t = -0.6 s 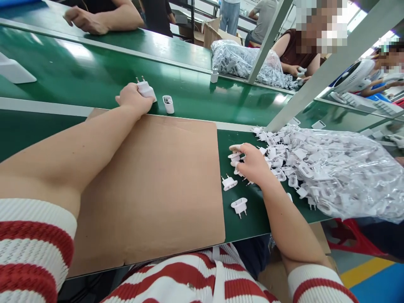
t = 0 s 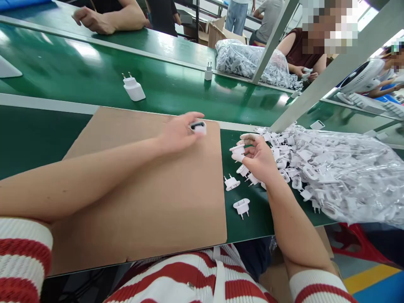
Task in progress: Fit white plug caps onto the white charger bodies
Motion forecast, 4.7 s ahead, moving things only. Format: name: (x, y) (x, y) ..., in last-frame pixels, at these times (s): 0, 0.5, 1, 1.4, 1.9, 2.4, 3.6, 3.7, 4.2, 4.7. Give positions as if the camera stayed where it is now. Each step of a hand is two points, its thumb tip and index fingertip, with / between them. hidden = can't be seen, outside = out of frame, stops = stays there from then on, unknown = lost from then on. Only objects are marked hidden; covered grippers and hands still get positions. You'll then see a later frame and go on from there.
white charger body: (198, 128) (211, 152) (210, 153) (208, 155) (207, 155) (207, 156) (171, 98) stops
white two-pin plug cap: (238, 152) (235, 152) (229, 152) (220, 158) (220, 159) (220, 157) (168, 89) stops
white charger body: hidden hidden (236, 116) (236, 116) (236, 116) (236, 116) (236, 116) (236, 116) (227, 125) (214, 160)
white two-pin plug cap: (232, 183) (232, 183) (232, 183) (232, 183) (232, 183) hidden (232, 170) (231, 164) (236, 148) (223, 158)
left hand: (202, 133)/(201, 117) (220, 167)/(210, 146) (217, 166)/(219, 150) (218, 164)/(218, 160) (218, 164)/(216, 161) (217, 164)/(217, 161) (218, 114)/(212, 87) (225, 122)/(225, 96) (224, 132)/(223, 125) (223, 169)/(220, 164)
right hand: (233, 158)/(240, 140) (234, 155)/(233, 143) (229, 152)/(227, 144) (226, 158)/(217, 150) (225, 157)/(214, 152) (228, 159)/(216, 155) (238, 171)/(229, 166) (234, 167)/(230, 160) (235, 155)/(236, 142) (224, 158)/(223, 150)

